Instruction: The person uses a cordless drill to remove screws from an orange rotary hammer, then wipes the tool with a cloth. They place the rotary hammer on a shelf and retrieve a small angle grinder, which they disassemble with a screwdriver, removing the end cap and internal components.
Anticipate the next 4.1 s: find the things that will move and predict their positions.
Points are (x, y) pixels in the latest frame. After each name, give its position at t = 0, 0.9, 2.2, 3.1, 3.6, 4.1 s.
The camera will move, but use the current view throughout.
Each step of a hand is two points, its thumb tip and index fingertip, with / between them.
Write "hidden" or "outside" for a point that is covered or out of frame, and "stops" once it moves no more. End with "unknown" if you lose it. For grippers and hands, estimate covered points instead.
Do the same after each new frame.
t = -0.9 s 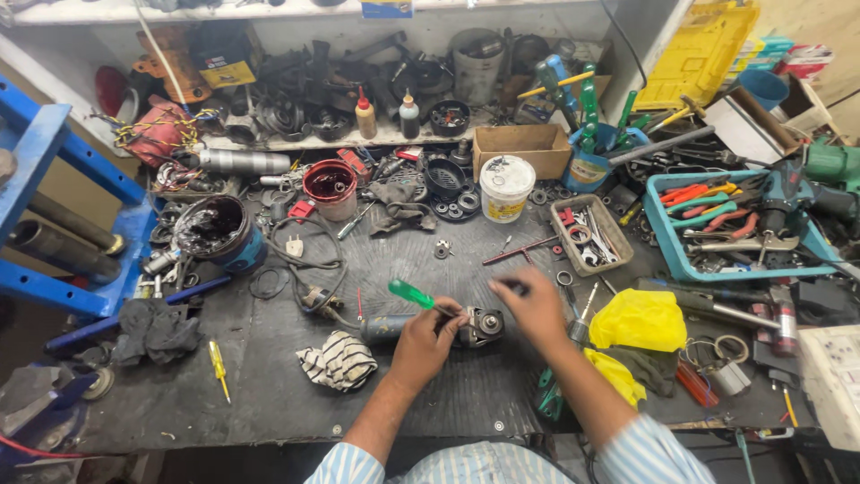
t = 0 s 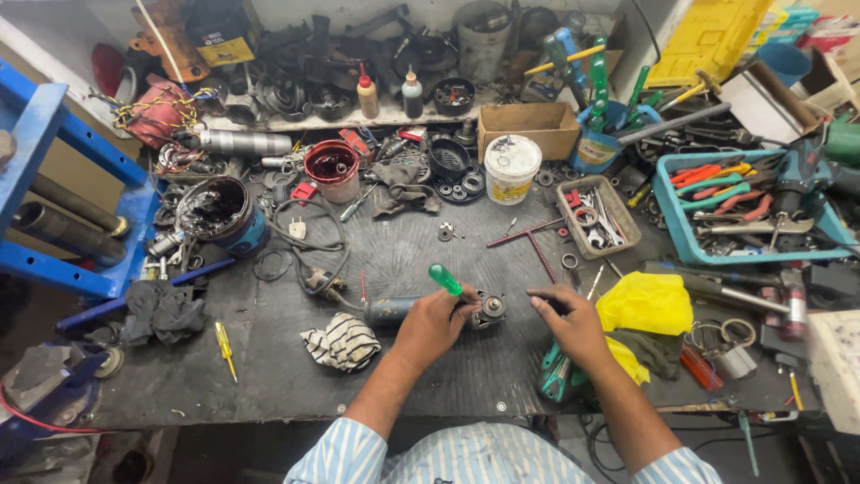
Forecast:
green-handled screwdriver: (450, 284) (497, 303) (508, 293) (491, 299) stops
left hand: (477, 308)/(471, 296) (485, 323)/(490, 309) (472, 337)/(477, 283) (493, 319)/(485, 302) (485, 314)/(483, 295) (487, 320)/(486, 307)
right hand: (532, 302)/(529, 291) (516, 301)/(497, 282) (523, 260)/(507, 290) (487, 316)/(489, 304) (488, 308)/(478, 301) (487, 311)/(478, 295)

